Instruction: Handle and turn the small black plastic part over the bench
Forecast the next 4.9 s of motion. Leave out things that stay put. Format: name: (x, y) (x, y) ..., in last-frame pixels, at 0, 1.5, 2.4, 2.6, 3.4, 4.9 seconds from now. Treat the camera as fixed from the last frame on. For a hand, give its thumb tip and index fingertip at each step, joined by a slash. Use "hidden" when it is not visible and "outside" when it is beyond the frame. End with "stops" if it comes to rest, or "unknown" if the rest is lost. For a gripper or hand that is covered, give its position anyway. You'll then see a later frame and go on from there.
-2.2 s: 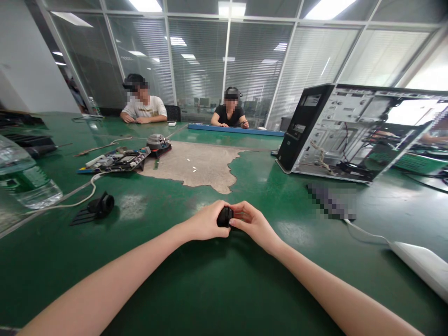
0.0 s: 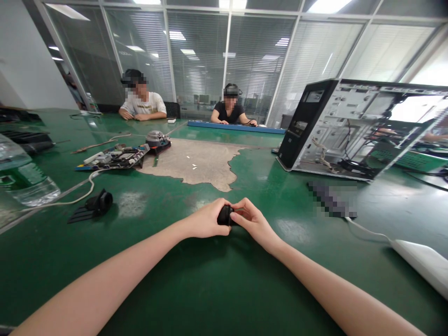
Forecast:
right hand: (233, 214)/(236, 212) (232, 223)/(232, 211) stops

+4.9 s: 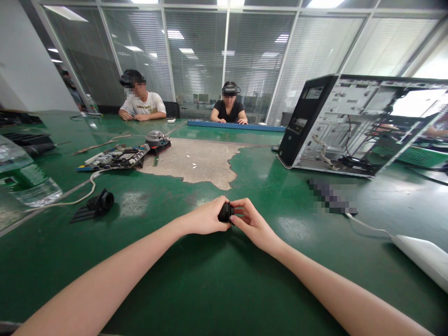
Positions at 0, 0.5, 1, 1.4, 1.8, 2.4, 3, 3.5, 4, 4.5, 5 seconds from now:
left hand: (229, 226)/(231, 211) (230, 226)/(231, 211) (229, 226)/(230, 211) (228, 226)/(232, 210) (229, 226)/(231, 210) (228, 227)/(232, 210) (236, 231)/(236, 203) stops

